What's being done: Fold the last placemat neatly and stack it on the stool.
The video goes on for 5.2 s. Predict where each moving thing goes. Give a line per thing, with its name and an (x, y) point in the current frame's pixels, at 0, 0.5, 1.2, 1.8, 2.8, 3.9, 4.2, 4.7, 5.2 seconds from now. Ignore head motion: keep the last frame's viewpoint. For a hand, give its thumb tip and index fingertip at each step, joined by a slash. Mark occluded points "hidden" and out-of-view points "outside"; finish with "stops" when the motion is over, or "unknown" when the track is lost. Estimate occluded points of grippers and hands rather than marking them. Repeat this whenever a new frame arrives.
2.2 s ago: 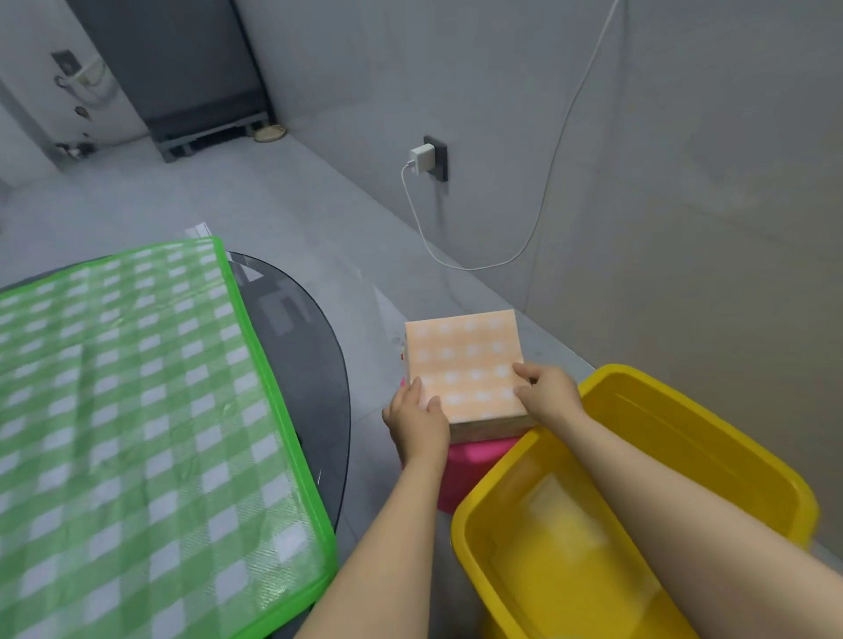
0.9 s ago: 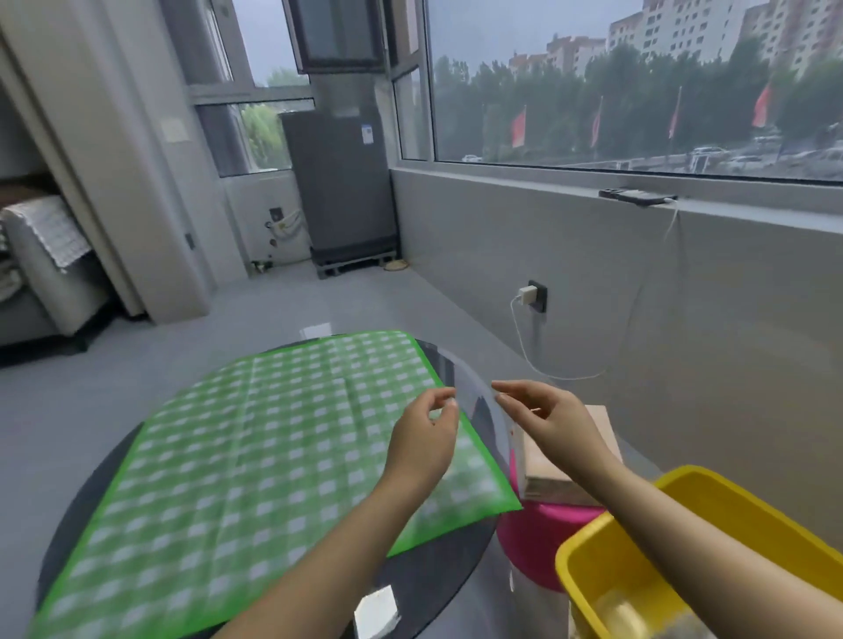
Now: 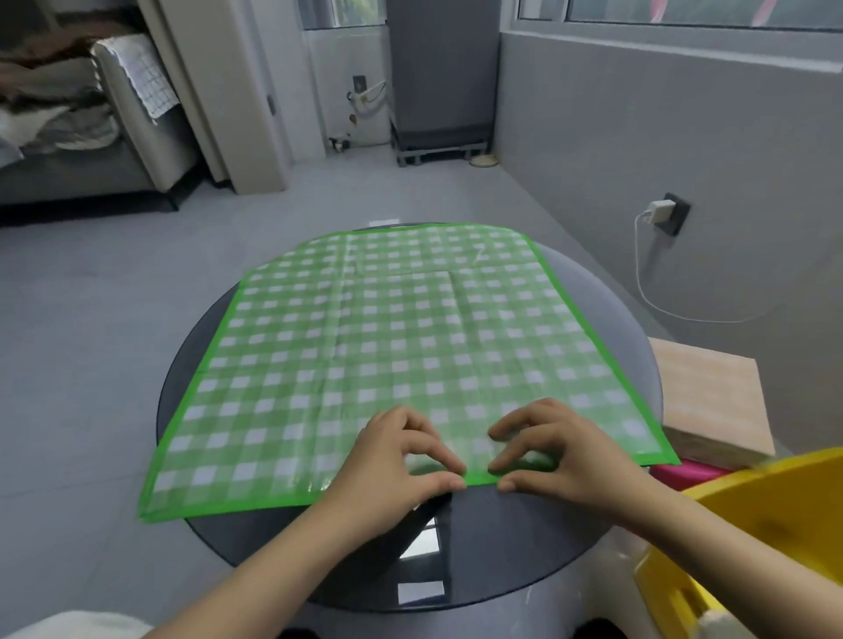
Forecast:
green checkered placemat: (399, 343) (400, 337) (406, 380) (406, 368) (399, 356) (414, 363) (415, 384) (419, 409) (414, 392)
left hand: (469, 479)/(466, 471) (465, 472)/(463, 462) (438, 352)/(427, 363) (446, 378)/(438, 348) (441, 392)/(437, 347) (324, 365)/(319, 357) (349, 303)/(351, 296) (362, 268)/(357, 265) (355, 240)/(353, 244)
right hand: (496, 489)/(482, 463) (486, 444)/(489, 451) (476, 337)/(486, 337) (457, 325)/(461, 318) (495, 376)/(486, 335) (433, 354)/(438, 339) (436, 301)/(437, 291) (437, 257)/(440, 251) (442, 230)/(445, 234)

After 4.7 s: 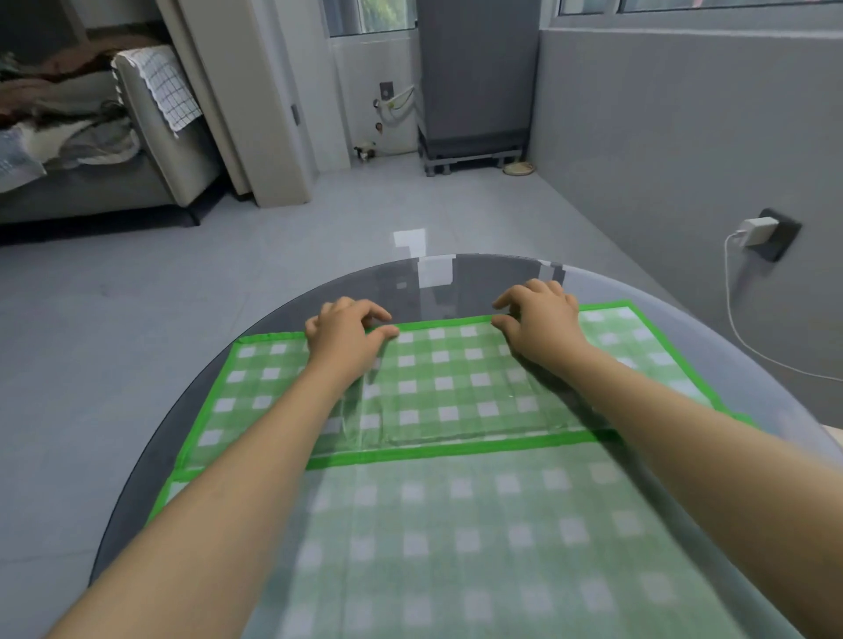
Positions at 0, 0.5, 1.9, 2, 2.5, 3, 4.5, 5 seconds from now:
green checkered placemat: (454, 468) (454, 475) (482, 609) (485, 611) (484, 579) (476, 557) (593, 578) (599, 588)
left hand: (394, 322)/(388, 316) (387, 297)/(385, 306) outside outside (451, 520)/(451, 466) (477, 510)/(462, 431) (331, 504)/(330, 436) (343, 526)/(309, 465)
right hand: (495, 308)/(497, 298) (512, 281)/(514, 286) outside outside outside/(591, 622) (519, 490)/(508, 462) (556, 519)/(546, 423) (440, 554)/(424, 494)

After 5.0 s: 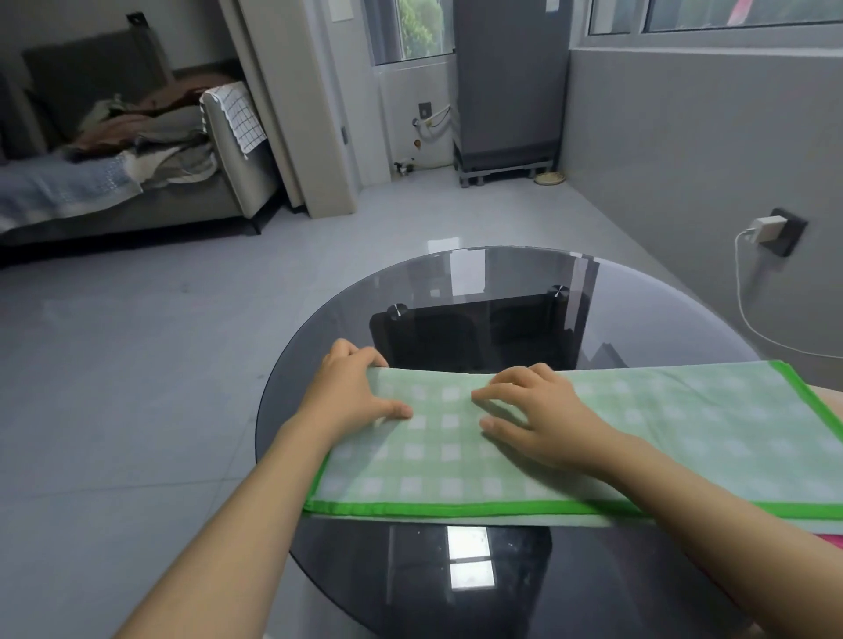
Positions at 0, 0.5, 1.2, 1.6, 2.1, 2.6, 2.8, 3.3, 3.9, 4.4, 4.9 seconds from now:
green checkered placemat: (580, 441) (560, 431) (602, 435) (652, 427) (643, 433) (611, 430) (613, 419) (612, 420) (611, 420) (601, 418) (602, 417)
left hand: (412, 408)/(388, 371) (350, 383)/(347, 378) (490, 300)/(476, 309) (580, 350)/(552, 348) (559, 385)/(558, 368) (567, 407)/(544, 373) (570, 422)/(536, 392) (573, 428)/(556, 374) (589, 415)/(551, 407) (539, 361)/(526, 360) (531, 349)/(523, 356)
right hand: (476, 415)/(465, 387) (458, 482)/(452, 380) (536, 371)/(522, 363) (584, 428)/(584, 398) (600, 449)/(604, 379) (629, 429)/(605, 372) (643, 397)/(618, 359) (642, 414)/(625, 388) (645, 407)/(664, 369) (665, 375)/(687, 360) (659, 369)/(663, 378)

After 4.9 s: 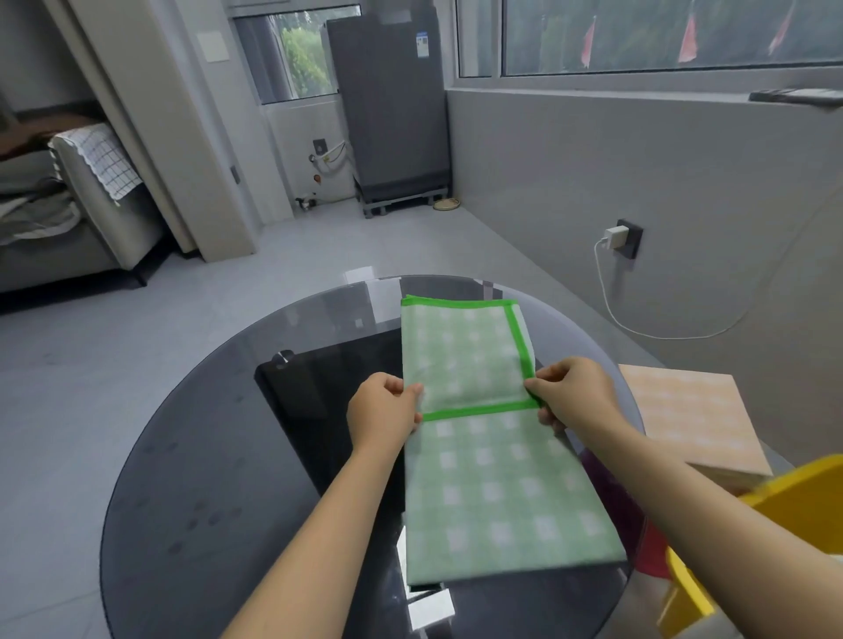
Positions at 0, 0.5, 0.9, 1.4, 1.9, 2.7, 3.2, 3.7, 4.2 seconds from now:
green checkered placemat: (485, 435) (482, 423) (484, 440) (502, 481) (498, 487) (502, 488) (638, 371) (827, 335) (746, 353)
left hand: (413, 380)/(407, 388) (391, 375)/(408, 393) (373, 379)/(403, 410) (405, 408)/(413, 433) (494, 475)/(460, 411) (431, 449)/(394, 421) (557, 287)/(532, 314) (737, 304)/(747, 312) (685, 362)/(669, 343)
right hand: (527, 380)/(531, 388) (543, 359)/(533, 372) (558, 356)/(541, 387) (540, 383)/(535, 405) (505, 441)/(513, 390) (546, 429)/(553, 446) (750, 281)/(725, 301) outside (815, 378)/(819, 351)

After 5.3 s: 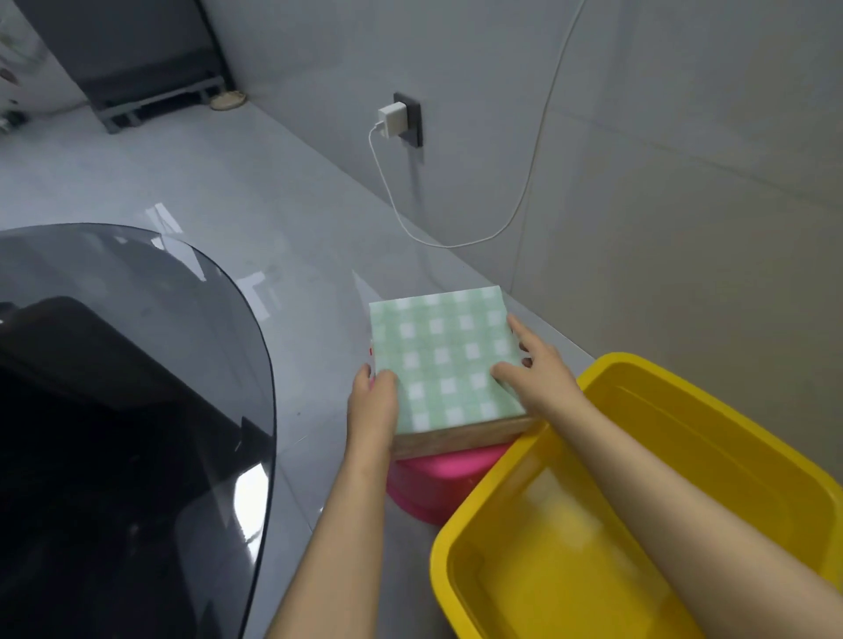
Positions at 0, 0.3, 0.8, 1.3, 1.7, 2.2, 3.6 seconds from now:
green checkered placemat: (445, 358) (442, 362) (424, 369) (641, 437) (672, 523) (619, 532) (617, 547)
stack of folded peach checkered placemats: (458, 435) (448, 439) (431, 461) (668, 591) outside (605, 618) (598, 628)
left hand: (391, 370)/(387, 363) (387, 366)/(383, 386) (369, 377)/(374, 394) (557, 413)/(557, 425) (615, 493)/(590, 411) (602, 550)/(595, 472) (604, 521)/(614, 471)
right hand: (493, 365)/(502, 311) (490, 354)/(501, 323) (477, 360)/(473, 340) (734, 455)/(737, 420) (722, 562)/(797, 520) (625, 545)/(691, 531) (613, 550)/(671, 524)

